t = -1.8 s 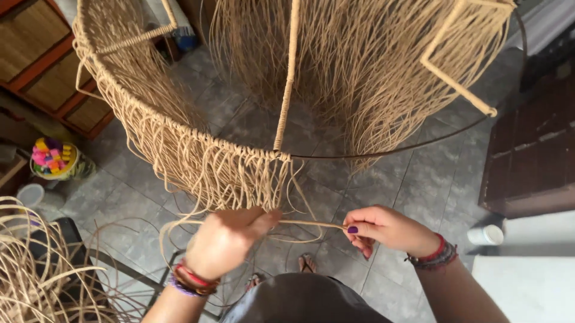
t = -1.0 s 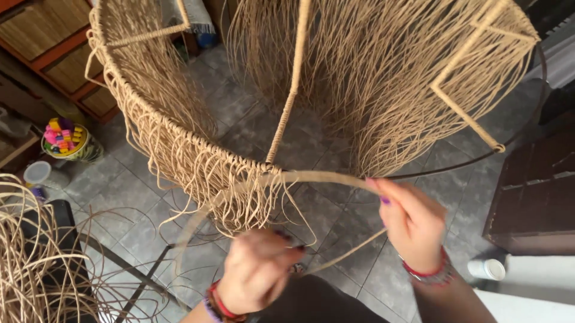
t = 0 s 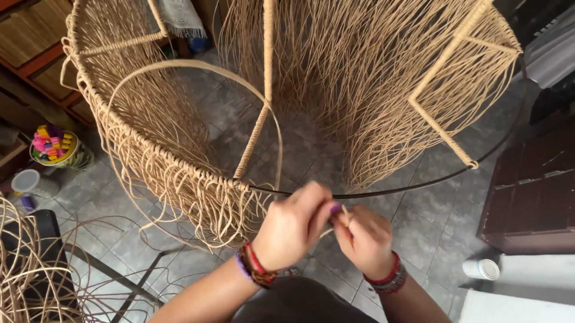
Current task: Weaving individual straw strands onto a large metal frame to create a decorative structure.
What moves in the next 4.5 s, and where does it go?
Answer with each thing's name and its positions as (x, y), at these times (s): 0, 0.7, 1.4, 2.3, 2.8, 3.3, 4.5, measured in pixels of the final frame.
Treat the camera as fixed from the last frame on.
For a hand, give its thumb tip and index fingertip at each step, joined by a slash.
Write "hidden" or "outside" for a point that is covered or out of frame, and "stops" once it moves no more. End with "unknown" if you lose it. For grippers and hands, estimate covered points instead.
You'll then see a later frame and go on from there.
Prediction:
straw strand: (279, 144) (311, 196) (320, 200) (311, 197) (300, 207) (289, 224) (271, 209)
left hand: (331, 203)/(326, 202) (313, 233)/(319, 210) (304, 248)/(304, 189) (308, 227)/(313, 209) (298, 228)/(292, 209) (296, 234)/(306, 209) (259, 250)/(281, 252)
right hand: (335, 217)/(335, 217) (326, 221)/(319, 218) (327, 212)/(322, 222) (322, 216)/(314, 223) (306, 223)/(296, 228) (302, 226)/(295, 228) (292, 241)/(284, 236)

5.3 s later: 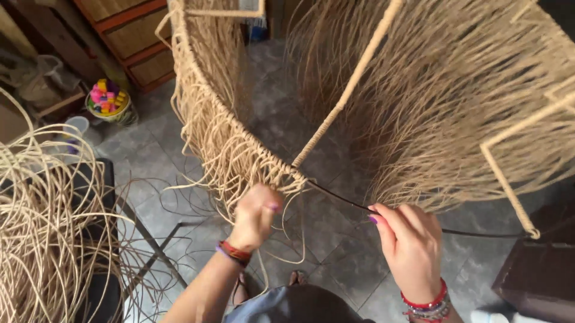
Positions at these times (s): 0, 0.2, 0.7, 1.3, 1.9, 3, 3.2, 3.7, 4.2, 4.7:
straw strand: (292, 190) (291, 218) (345, 200) stops
straw strand: hidden hidden hidden hidden outside (67, 253) (66, 259) (54, 282) outside (9, 268)
left hand: (272, 208)/(277, 214) (286, 209)/(306, 199) (271, 264)/(281, 245) outside outside (20, 261)/(37, 258) outside outside outside (49, 298)/(60, 285)
right hand: (374, 217)/(373, 210) (374, 215)/(371, 206) (283, 251)/(275, 239) (15, 314)/outside outside/(35, 318) (123, 249)/(108, 242) (149, 240)/(145, 241) (108, 263)/(110, 266) (38, 317)/(29, 304) (2, 276)/(6, 283)

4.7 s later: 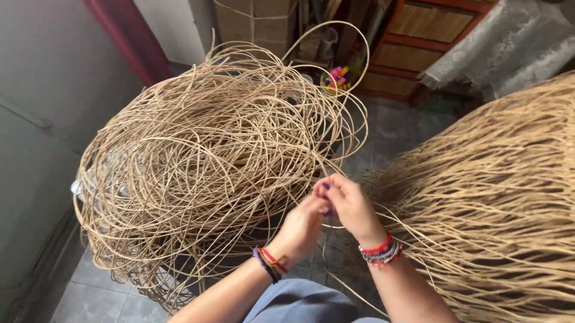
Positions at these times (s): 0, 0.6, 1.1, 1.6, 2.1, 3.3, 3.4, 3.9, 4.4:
straw strand: (323, 179) (329, 192) (340, 161) (396, 199) (444, 301) outside outside outside outside
left hand: (318, 214)/(330, 213) (318, 152)/(329, 167) (344, 167)/(351, 182) (397, 218)/(394, 231) (434, 266)/(451, 280) outside outside outside outside
right hand: (325, 184)/(315, 186) (354, 238)/(346, 225) (358, 239)/(351, 227) (403, 241)/(395, 225) (437, 317)/outside outside outside outside outside

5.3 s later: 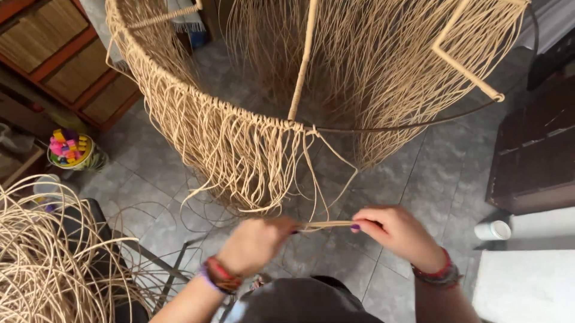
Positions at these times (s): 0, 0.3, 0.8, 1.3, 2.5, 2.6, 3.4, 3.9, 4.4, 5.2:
straw strand: (325, 224) (338, 213) (344, 193) (362, 116) (335, 109) (328, 114) (371, 148) (364, 155) (362, 160) (353, 159)
left hand: (290, 235)/(296, 234) (340, 230)/(340, 196) (319, 199)/(321, 199) (359, 194)/(366, 179) (361, 132)/(355, 119) (355, 133)/(351, 125) (354, 161)/(353, 137) (336, 201)/(336, 143) (361, 211)/(349, 158) (308, 157)/(318, 144)
right hand: (353, 227)/(350, 233) (336, 220)/(337, 223) (371, 194)/(375, 197) (418, 123)/(406, 116) (380, 161)/(374, 155) (379, 162)/(370, 157) (378, 157)/(369, 169) (372, 158)/(366, 164) (363, 157)/(359, 167) (358, 162)/(354, 170)

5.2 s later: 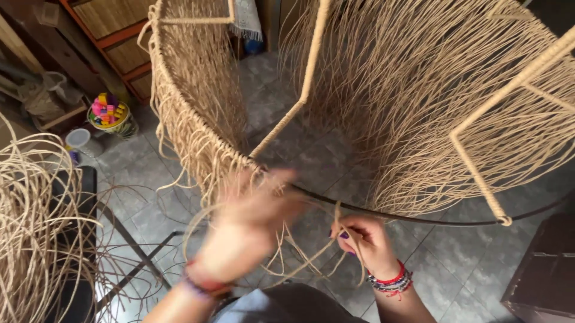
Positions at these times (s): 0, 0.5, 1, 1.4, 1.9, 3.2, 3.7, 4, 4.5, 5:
straw strand: (336, 224) (330, 228) (322, 226) (311, 225) (309, 207) (309, 194) (316, 220) (313, 218) (260, 186) (296, 191)
left hand: (276, 213)/(293, 202) (194, 182)/(245, 188) (232, 198)/(231, 187) (233, 189)/(238, 187) (307, 182)/(312, 183) (292, 100)/(286, 145) (294, 188)/(301, 213) (277, 219)/(277, 255) (237, 208)/(253, 230) (264, 232)/(295, 205)
right hand: (339, 230)/(333, 236) (333, 233)/(322, 240) (329, 233)/(318, 236) (323, 228)/(308, 230) (320, 226)/(323, 216) (307, 218)/(310, 245) (318, 239)/(317, 254) (297, 256)/(300, 241) (343, 208)/(343, 201) (357, 201)/(357, 188)

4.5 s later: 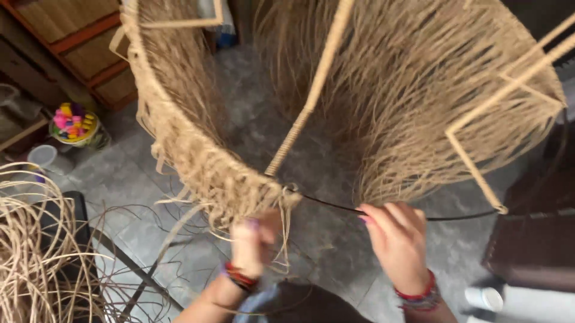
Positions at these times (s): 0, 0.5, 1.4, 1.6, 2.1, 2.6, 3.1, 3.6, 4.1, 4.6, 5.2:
straw strand: (280, 205) (306, 199) hidden hidden hidden hidden hidden hidden hidden hidden hidden
round metal frame with straw fringe: (323, 108) (324, 106) outside stops
left hand: (263, 232)/(278, 250) (278, 243)/(307, 213) outside outside outside outside outside outside outside outside outside
right hand: (362, 216)/(361, 209) (376, 208)/(373, 195) outside outside outside outside outside (67, 306)/(52, 298) outside/(28, 322) outside outside

